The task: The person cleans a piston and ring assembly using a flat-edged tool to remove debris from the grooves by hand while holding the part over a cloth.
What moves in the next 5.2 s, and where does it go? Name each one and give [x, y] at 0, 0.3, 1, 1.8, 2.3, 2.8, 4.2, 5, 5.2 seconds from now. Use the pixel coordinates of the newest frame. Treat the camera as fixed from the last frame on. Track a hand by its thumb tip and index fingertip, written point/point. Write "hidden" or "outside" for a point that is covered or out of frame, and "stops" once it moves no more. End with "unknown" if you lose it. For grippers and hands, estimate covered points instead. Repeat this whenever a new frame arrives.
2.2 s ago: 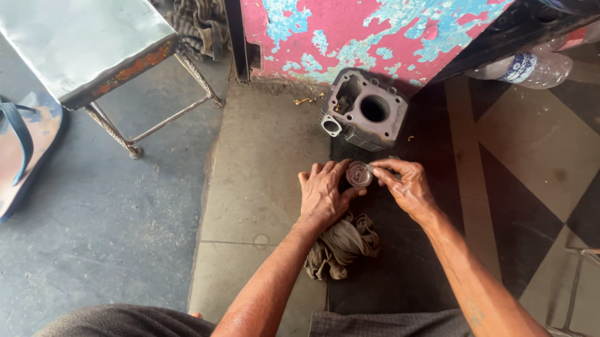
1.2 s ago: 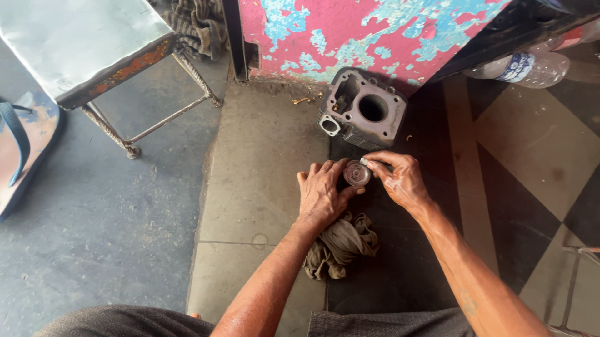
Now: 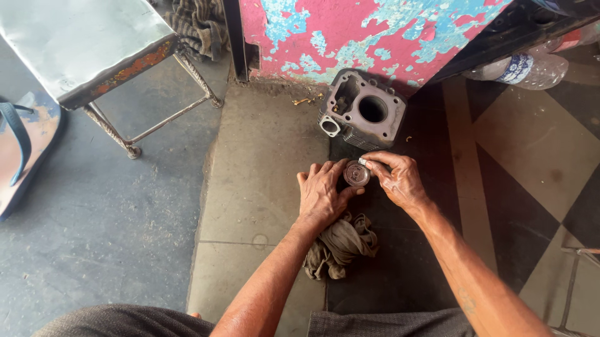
round metal piston: [356, 174] [356, 173] [357, 173] [337, 158] [323, 148] [327, 167] [332, 177] stops
flat metal scraper blade: [364, 162] [367, 163] [366, 161] [407, 164] [399, 154] [390, 144] [359, 177] [341, 171] [339, 164]
crumpled brown cloth rag: [341, 245] [341, 245] [341, 245] [341, 245] [341, 245] [366, 176] [402, 197] stops
left hand: [362, 192]/[347, 160] [362, 192]/[347, 159] [363, 192]/[347, 159] [324, 166]/[332, 139] [329, 161]/[323, 136] [328, 183]/[323, 156] [340, 199]/[320, 164] [339, 195]/[322, 166] [336, 195]/[321, 166]
right hand: [367, 165]/[363, 157] [369, 165]/[365, 157] [369, 164]/[365, 156] [410, 169]/[404, 164] [387, 188]/[380, 176] [368, 183]/[375, 163] [363, 186]/[359, 171] [346, 175]/[347, 169] [341, 170]/[342, 166]

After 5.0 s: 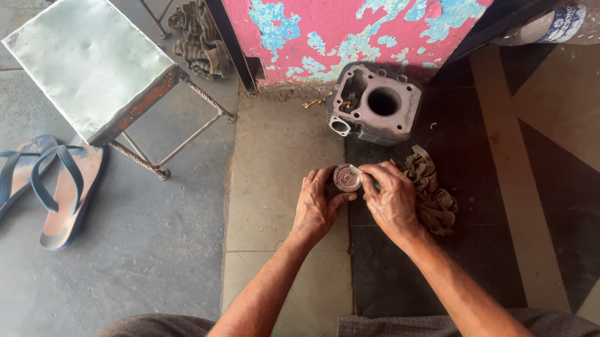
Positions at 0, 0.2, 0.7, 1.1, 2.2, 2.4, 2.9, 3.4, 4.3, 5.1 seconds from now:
right hand: [360, 175]/[362, 169] [354, 170]/[355, 166] [356, 172]/[359, 169] [350, 175]/[350, 172] [353, 174]/[355, 172] [355, 172]/[358, 170] [355, 178]/[357, 174] [354, 173]/[354, 172] [357, 169]/[359, 164] [359, 179]/[356, 161]

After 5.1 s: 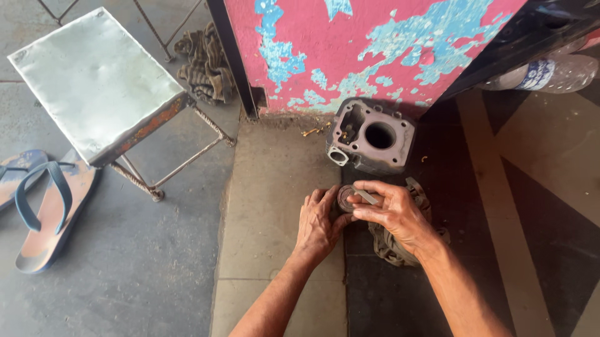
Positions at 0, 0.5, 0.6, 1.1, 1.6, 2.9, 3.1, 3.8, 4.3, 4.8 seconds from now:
flat metal scraper blade: [366, 196] [375, 183] [373, 186] [359, 182] [356, 182] [360, 188] [360, 188] [360, 183] [364, 182] [367, 184]
left hand: [355, 215]/[336, 184] [359, 218]/[338, 185] [359, 218]/[338, 185] [353, 217]/[339, 185] [353, 219]/[338, 186] [356, 228]/[345, 192] stops
right hand: [359, 206]/[356, 188] [365, 188]/[361, 186] [362, 189]/[359, 187] [355, 184]/[356, 187] [354, 184]/[356, 187] [352, 197]/[356, 198] [353, 196]/[356, 195] stops

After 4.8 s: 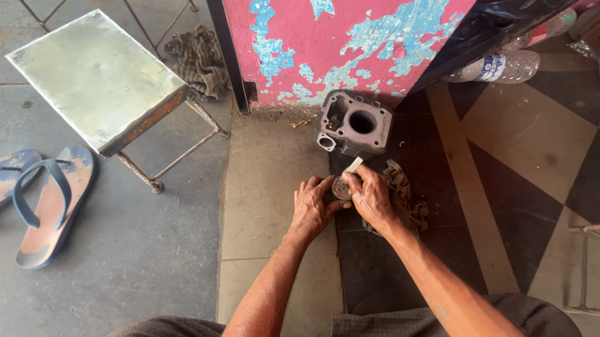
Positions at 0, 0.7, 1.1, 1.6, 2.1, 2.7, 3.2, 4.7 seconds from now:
flat metal scraper blade: [353, 167] [351, 168] [356, 164] [353, 167] [366, 167] [356, 165] [357, 165] [367, 167]
right hand: [343, 174]/[347, 179] [344, 174]/[345, 176] [344, 175]/[346, 179] [345, 178]/[348, 179] [357, 173]/[360, 180] [350, 172]/[352, 176] [349, 171]/[352, 178] [355, 171]/[356, 177]

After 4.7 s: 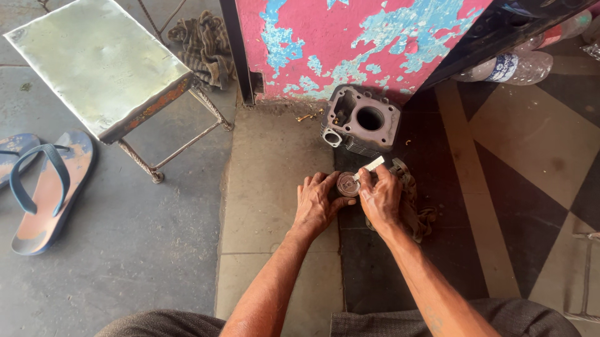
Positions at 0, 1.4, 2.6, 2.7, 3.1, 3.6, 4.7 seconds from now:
flat metal scraper blade: [371, 166] [363, 163] [360, 162] [373, 163] [362, 162] [358, 159] [352, 153]
right hand: [359, 169]/[359, 176] [355, 166]/[353, 171] [355, 166]/[354, 172] [359, 165]/[358, 170] [355, 165]/[356, 171] [350, 164]/[353, 169] [345, 160]/[350, 163]

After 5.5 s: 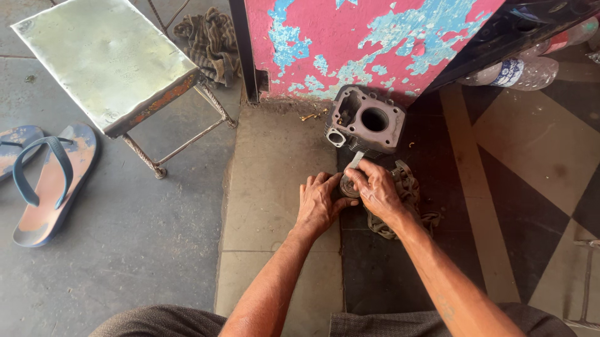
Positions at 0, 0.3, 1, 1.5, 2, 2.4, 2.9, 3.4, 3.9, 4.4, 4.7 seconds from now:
flat metal scraper blade: [355, 161] [350, 167] [346, 170] [345, 166] [368, 166] [357, 168] [351, 166] [361, 166] [350, 165] [378, 166] [373, 176]
right hand: [345, 171]/[347, 173] [344, 175]/[347, 175] [343, 178]/[353, 179] [344, 176]/[355, 178] [355, 177]/[356, 181] [346, 177]/[352, 185] [343, 175]/[350, 179] [352, 174]/[353, 178] [344, 177]/[351, 178] [368, 175]/[367, 177] [366, 181]/[369, 181]

